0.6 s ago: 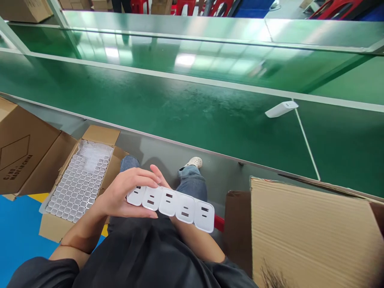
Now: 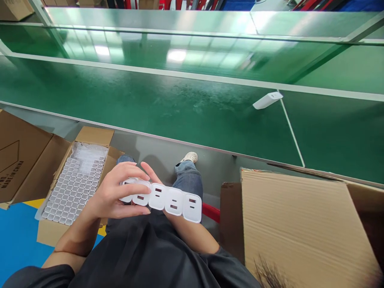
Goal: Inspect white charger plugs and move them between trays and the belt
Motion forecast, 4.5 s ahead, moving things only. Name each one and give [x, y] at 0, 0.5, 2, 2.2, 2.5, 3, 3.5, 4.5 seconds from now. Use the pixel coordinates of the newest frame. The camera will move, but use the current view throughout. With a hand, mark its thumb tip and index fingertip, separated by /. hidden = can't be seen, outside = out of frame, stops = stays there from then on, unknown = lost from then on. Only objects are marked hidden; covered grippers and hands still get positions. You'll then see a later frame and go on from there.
row of white charger plugs: [151, 195] [150, 194] [140, 183] [140, 184] [140, 184] [144, 192] [149, 197] [151, 192]
white charger plug: [192, 207] [189, 206] hidden hidden hidden [171, 204] [175, 211] [175, 199]
left hand: [150, 210]/[149, 191] [148, 203]/[147, 198] [154, 203]/[161, 204] [153, 202]/[159, 206] [153, 202]/[157, 207] [150, 206]/[152, 179] [155, 211]/[160, 183] [158, 208]/[158, 179]

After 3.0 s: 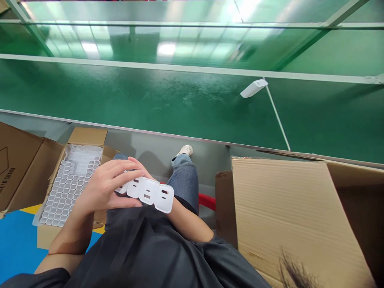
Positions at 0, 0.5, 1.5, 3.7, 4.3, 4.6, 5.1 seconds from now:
row of white charger plugs: [136, 188] [142, 192] [143, 187] [139, 185] [136, 182] [132, 177] [134, 179]
white charger plug: [164, 198] [168, 204] [168, 192] [160, 186] [156, 181] [164, 166] [181, 182]
left hand: [141, 201]/[142, 174] [148, 206]/[151, 178] [150, 202]/[149, 174] [145, 192]/[144, 174] [141, 188]/[139, 170] [135, 184]/[132, 166] [138, 185]/[136, 168]
right hand: [133, 182]/[127, 160] [136, 182]/[128, 162] [132, 181]/[124, 163] [129, 181]/[122, 171] [136, 180]/[129, 168] [158, 167]/[151, 159] [178, 183]/[164, 177]

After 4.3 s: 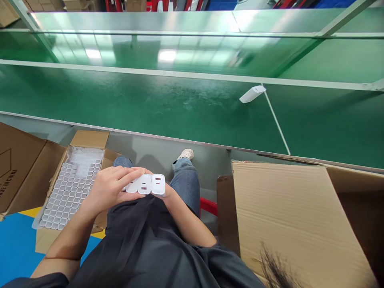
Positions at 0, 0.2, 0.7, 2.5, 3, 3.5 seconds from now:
row of white charger plugs: [137, 184] [134, 179] [136, 181] hidden hidden [93, 198]
white charger plug: [158, 184] [165, 169] [180, 184] hidden hidden hidden
left hand: [143, 190]/[141, 172] [137, 186]/[134, 168] [140, 187]/[138, 170] unknown
right hand: [138, 183]/[131, 170] [160, 170]/[153, 162] [179, 185]/[165, 180] unknown

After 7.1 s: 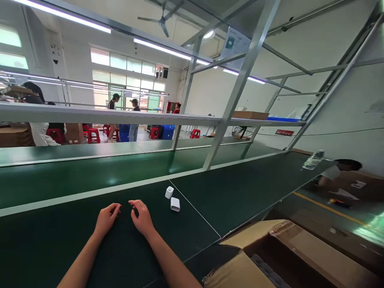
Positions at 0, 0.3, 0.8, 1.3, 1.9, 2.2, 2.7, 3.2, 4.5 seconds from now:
white charger plug: [175, 204] hidden hidden hidden [128, 204] [129, 202] [129, 200] [128, 197] [126, 199]
white charger plug: [169, 192] [169, 192] [169, 192] [160, 190] [115, 200] [118, 201] [117, 201] [118, 201] [115, 200]
left hand: [121, 207]/[122, 208] [121, 207]/[121, 209] [121, 208]/[123, 209] [123, 207]/[125, 208] [118, 198]/[118, 198] [120, 200]/[116, 198] [118, 208]/[115, 199] [120, 209]/[116, 199] [120, 203]/[111, 195]
right hand: [135, 211]/[130, 202] [163, 196]/[168, 185] [178, 193]/[178, 191] [158, 193]/[159, 186] [124, 199]/[121, 192] [126, 198]/[122, 192] [128, 191]/[121, 195] [130, 192]/[125, 189] [127, 196]/[123, 193]

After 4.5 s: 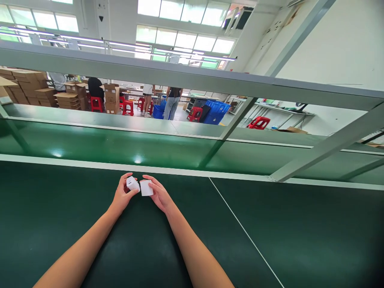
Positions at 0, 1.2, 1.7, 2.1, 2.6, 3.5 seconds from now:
white charger plug: [133, 184] [138, 191] stops
left hand: [138, 188]/[131, 175] [141, 192]/[137, 179] [142, 196]/[141, 181] [144, 197]/[142, 183] stops
right hand: [148, 183]/[144, 176] [148, 184]/[147, 175] [144, 193]/[144, 177] [144, 195]/[143, 178] [145, 191]/[143, 178] [147, 197]/[143, 180]

